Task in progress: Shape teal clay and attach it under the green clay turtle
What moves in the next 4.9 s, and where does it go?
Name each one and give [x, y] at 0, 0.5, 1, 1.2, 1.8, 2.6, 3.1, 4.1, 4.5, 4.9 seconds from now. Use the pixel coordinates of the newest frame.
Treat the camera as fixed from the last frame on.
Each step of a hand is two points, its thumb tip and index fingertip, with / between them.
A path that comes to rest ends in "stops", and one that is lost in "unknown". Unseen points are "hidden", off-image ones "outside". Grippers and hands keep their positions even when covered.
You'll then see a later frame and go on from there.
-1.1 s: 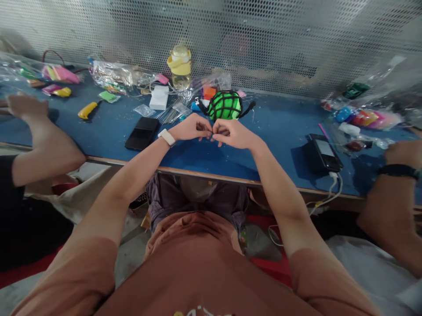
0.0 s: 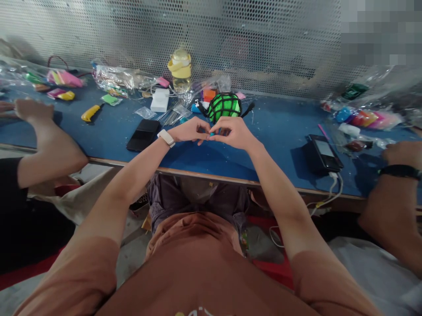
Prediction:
small teal clay piece: [212, 134] [213, 132] [214, 131] [214, 131] [214, 135] [215, 132] [215, 132] [220, 124] [219, 128] [219, 131]
left hand: [216, 141]/[208, 140] [217, 133]/[215, 136] [217, 133]/[210, 136] [217, 128]/[210, 139] [216, 137]/[213, 143] [217, 133]/[209, 143] [220, 138]/[214, 140] [221, 131]/[221, 130] [219, 133]/[218, 132] [218, 136]/[220, 129]
right hand: [207, 138]/[209, 135] [213, 134]/[211, 132] [211, 134]/[211, 130] [211, 137]/[210, 129] [208, 139]/[210, 138] [209, 141]/[207, 131] [210, 138]/[209, 133] [220, 122]/[219, 120] [218, 128]/[220, 129] [218, 133]/[223, 131]

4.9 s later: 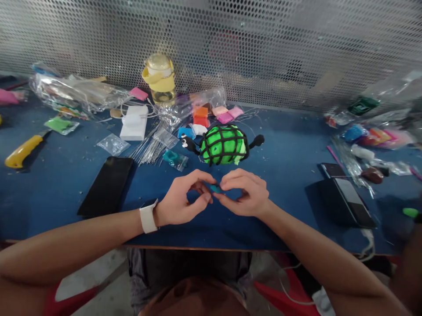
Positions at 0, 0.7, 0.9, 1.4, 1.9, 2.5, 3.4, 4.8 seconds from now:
small teal clay piece: [215, 188] [215, 184] [216, 183] [214, 183] [217, 183] [212, 180] [213, 179] [213, 175]
left hand: [214, 196]/[216, 186] [218, 188]/[215, 183] [217, 185]/[215, 187] [216, 179]/[216, 193] [219, 179]/[214, 189] [222, 184]/[211, 181] [218, 182]/[213, 180] [213, 177]/[213, 176]
right hand: [214, 190]/[221, 193] [217, 181]/[216, 181] [213, 187]/[213, 179] [217, 185]/[213, 187] [210, 189]/[213, 182] [211, 184]/[212, 177] [210, 182]/[214, 178] [211, 179]/[212, 177]

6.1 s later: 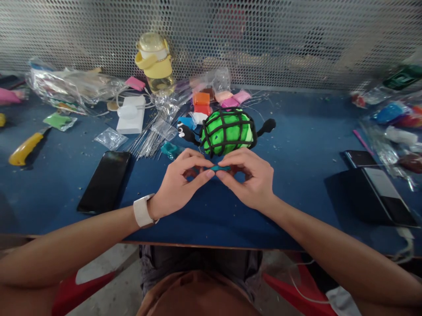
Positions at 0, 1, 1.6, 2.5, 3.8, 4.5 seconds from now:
left hand: [218, 170]/[214, 169] [218, 173]/[214, 167] [216, 170]/[213, 168] [223, 174]/[213, 172] [225, 173]/[218, 176] [223, 173]/[218, 178]

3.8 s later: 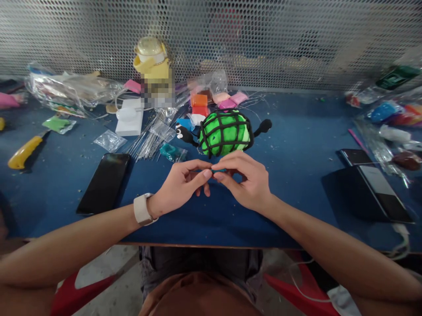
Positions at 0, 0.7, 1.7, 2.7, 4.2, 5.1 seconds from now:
small teal clay piece: [217, 171] [216, 172] [215, 171] [215, 168] [213, 160] [216, 161]
left hand: [223, 172]/[217, 176] [221, 172]/[217, 178] [222, 171]/[215, 179] [222, 176]/[212, 176] [202, 174]/[210, 163] [203, 177]/[212, 170]
right hand: [211, 174]/[210, 170] [213, 174]/[209, 170] [213, 172]/[208, 168] [221, 170]/[216, 167] [218, 163]/[215, 159] [216, 161]/[216, 160]

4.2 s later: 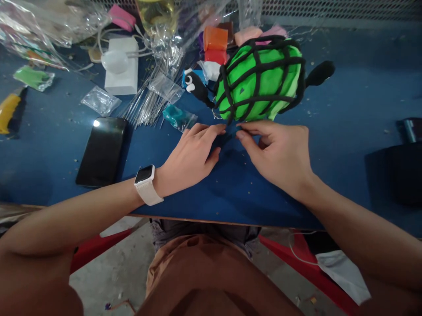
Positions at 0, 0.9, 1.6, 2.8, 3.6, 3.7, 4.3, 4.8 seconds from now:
small teal clay piece: [231, 129] [234, 130] [240, 140] [260, 125] stops
left hand: [215, 147]/[226, 133] [217, 150]/[227, 141] [216, 151]/[224, 146] [249, 168]/[267, 128] [265, 163]/[267, 127] [268, 161]/[267, 127] stops
right hand: [237, 133]/[233, 127] [235, 129]/[234, 129] [242, 135]/[245, 140] [261, 123]/[260, 122] [251, 130]/[261, 123] [252, 131]/[260, 124] [254, 129]/[260, 124] [250, 131]/[262, 123]

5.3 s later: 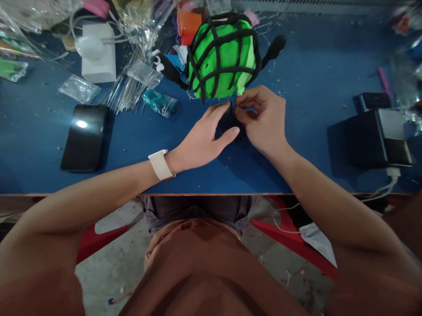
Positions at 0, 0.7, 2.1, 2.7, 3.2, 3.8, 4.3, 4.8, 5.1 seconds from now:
left hand: [241, 129]/[240, 104] [242, 131]/[242, 106] [233, 127]/[238, 106] [236, 126]/[240, 108] [227, 126]/[236, 108] [229, 131]/[242, 111] [228, 131]/[241, 114] [226, 131]/[238, 115] [219, 137]/[228, 123]
right hand: [228, 108]/[235, 104] [227, 107]/[235, 105] [227, 110]/[233, 104] [230, 113]/[231, 106] stops

